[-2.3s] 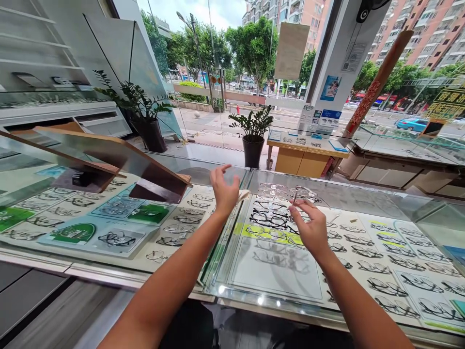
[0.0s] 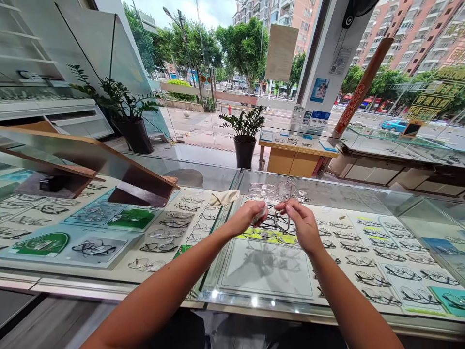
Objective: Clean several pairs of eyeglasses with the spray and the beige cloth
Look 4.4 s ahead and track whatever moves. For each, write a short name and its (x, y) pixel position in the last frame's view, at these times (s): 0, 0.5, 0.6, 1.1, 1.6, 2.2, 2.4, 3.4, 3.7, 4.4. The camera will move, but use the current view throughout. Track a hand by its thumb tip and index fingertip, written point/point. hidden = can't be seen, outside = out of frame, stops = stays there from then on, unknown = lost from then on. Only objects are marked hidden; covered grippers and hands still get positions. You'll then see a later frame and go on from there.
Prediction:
small white spray bottle: (262, 210) (258, 205) (237, 184) (197, 177) (199, 179) stops
beige cleaning cloth: (224, 199) (224, 199) (224, 199) (224, 199) (224, 199) (222, 201) (221, 200) (238, 199) (262, 208) (274, 201)
thin metal-rimmed eyeglasses: (281, 203) (286, 198) (288, 196) (291, 194) (290, 194) (289, 196) (287, 196) (286, 198) (281, 202) (273, 206)
left hand: (268, 201)/(263, 222) (258, 194)/(259, 210) (242, 181)/(243, 190) (204, 182)/(201, 177) (205, 186)/(200, 178) (216, 205)/(212, 199) (220, 206)/(214, 203) (235, 175)/(230, 182) (254, 186)/(249, 192) (265, 198)/(265, 201)
right hand: (286, 206)/(277, 211) (290, 203)/(279, 207) (291, 202)/(282, 205) (293, 199)/(286, 203) (291, 200)/(284, 203) (291, 201)/(284, 203) (290, 201)/(283, 204) (287, 204)/(280, 208) (283, 206)/(275, 211) (278, 209)/(273, 216)

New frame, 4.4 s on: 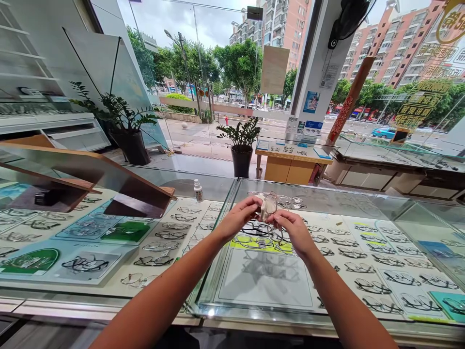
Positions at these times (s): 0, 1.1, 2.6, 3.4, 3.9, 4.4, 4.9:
beige cleaning cloth: (267, 207) (266, 206) (267, 210) (263, 210) (258, 207) (242, 242) (242, 256)
thin metal-rimmed eyeglasses: (269, 212) (268, 215) (264, 219) (263, 221) (264, 214) (268, 216) (256, 214)
left hand: (261, 205)/(261, 208) (268, 210)/(270, 208) (262, 205)/(267, 214) (267, 217)/(267, 212) (252, 194)/(262, 197) (251, 210)/(258, 224) (256, 233)/(256, 235)
right hand: (274, 215)/(269, 223) (270, 221)/(263, 228) (268, 221)/(264, 227) (268, 225)/(263, 230) (276, 215)/(271, 220) (278, 220)/(276, 227) (268, 223)/(265, 231)

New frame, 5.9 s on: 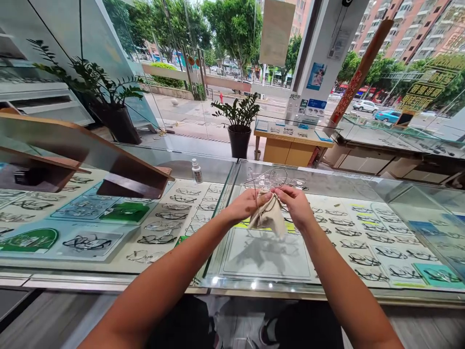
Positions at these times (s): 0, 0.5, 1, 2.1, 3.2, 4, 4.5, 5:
beige cleaning cloth: (268, 214) (270, 212) (268, 212) (262, 195) (261, 194) (261, 193) (256, 196) (255, 219)
thin metal-rimmed eyeglasses: (269, 192) (273, 188) (272, 189) (268, 200) (264, 200) (261, 198) (272, 190) (262, 205)
left hand: (276, 198)/(272, 204) (277, 199)/(276, 199) (277, 198)/(272, 200) (269, 198)/(268, 194) (269, 193)/(269, 189) (266, 183)/(265, 187) (253, 182)/(256, 189) (250, 205)/(248, 212)
right hand: (274, 190)/(273, 193) (275, 189)/(275, 192) (274, 188)/(272, 191) (269, 200)/(274, 206) (266, 199)/(269, 206) (265, 200)/(264, 203) (283, 201)/(284, 206) (278, 217)/(283, 227)

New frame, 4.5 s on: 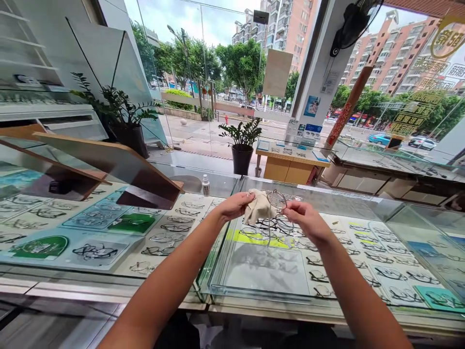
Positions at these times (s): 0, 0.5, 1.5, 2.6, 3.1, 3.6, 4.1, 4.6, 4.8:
beige cleaning cloth: (259, 207) (258, 227) (262, 207) (274, 212) (274, 215) (272, 217) (232, 188) (235, 203) (246, 200)
thin metal-rimmed eyeglasses: (273, 202) (265, 214) (270, 195) (276, 198) (277, 198) (275, 196) (289, 190) stops
left hand: (257, 195)/(259, 202) (255, 213)/(252, 221) (269, 209)/(270, 207) (276, 205)/(273, 209) (274, 201)/(270, 210) (269, 198)/(268, 208) (232, 176)/(232, 186) (237, 184)/(233, 193) (246, 184)/(247, 191)
right hand: (283, 210)/(283, 215) (278, 223)/(283, 232) (272, 197)/(271, 201) (277, 198)/(276, 200) (278, 197)/(276, 200) (280, 197)/(276, 200) (291, 192)/(288, 195) (294, 191)/(291, 194) (295, 191)/(292, 195)

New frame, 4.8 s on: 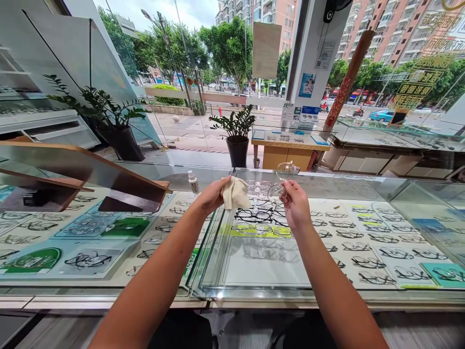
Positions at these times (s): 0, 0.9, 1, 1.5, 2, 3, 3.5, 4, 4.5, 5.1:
beige cleaning cloth: (235, 195) (251, 192) (252, 192) (257, 193) (263, 202) (259, 203) (260, 203) (251, 198) (219, 186) hidden
thin metal-rimmed eyeglasses: (283, 179) (282, 181) (282, 181) (277, 184) (269, 189) (260, 191) (263, 189) (273, 185) (277, 185) (270, 183)
left hand: (233, 177)/(236, 185) (240, 205)/(254, 176) (246, 203)/(255, 177) (257, 194)/(257, 190) (269, 203)/(268, 195) (272, 206)/(267, 208) (273, 212)/(268, 207) (258, 190)/(259, 197) (222, 185)/(221, 189) (239, 187)/(225, 165)
right hand: (285, 181)/(283, 185) (283, 182)/(282, 186) (283, 182)/(281, 187) (278, 185)/(276, 191) (271, 189)/(270, 195) (265, 193)/(265, 199) (267, 191)/(267, 196) (277, 186)/(276, 189) (279, 186)/(278, 188) (280, 189)/(281, 197)

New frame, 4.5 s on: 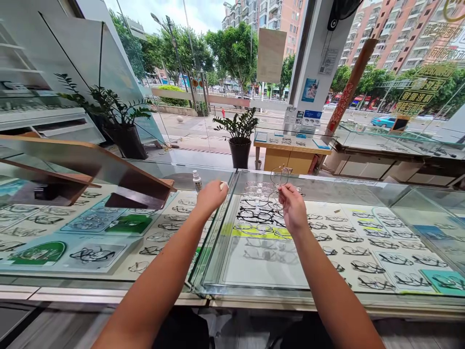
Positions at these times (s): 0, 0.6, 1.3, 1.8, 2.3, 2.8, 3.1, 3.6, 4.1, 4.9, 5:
thin metal-rimmed eyeglasses: (279, 186) (273, 184) (268, 197) (262, 187) (277, 142) (282, 137) stops
left hand: (226, 185)/(224, 189) (242, 187)/(229, 166) (266, 208)/(259, 185) (257, 196)/(240, 178) (268, 150)/(246, 126) (254, 147)/(255, 127) (263, 150)/(254, 129) (264, 150)/(253, 127) (264, 150)/(252, 124) (265, 151)/(255, 120) (264, 150)/(256, 120)
right hand: (282, 187)/(281, 189) (282, 189)/(283, 197) (275, 197)/(275, 204) (269, 205)/(279, 180) (290, 155)/(306, 136) (293, 150)/(308, 133) (293, 153)/(310, 131) stops

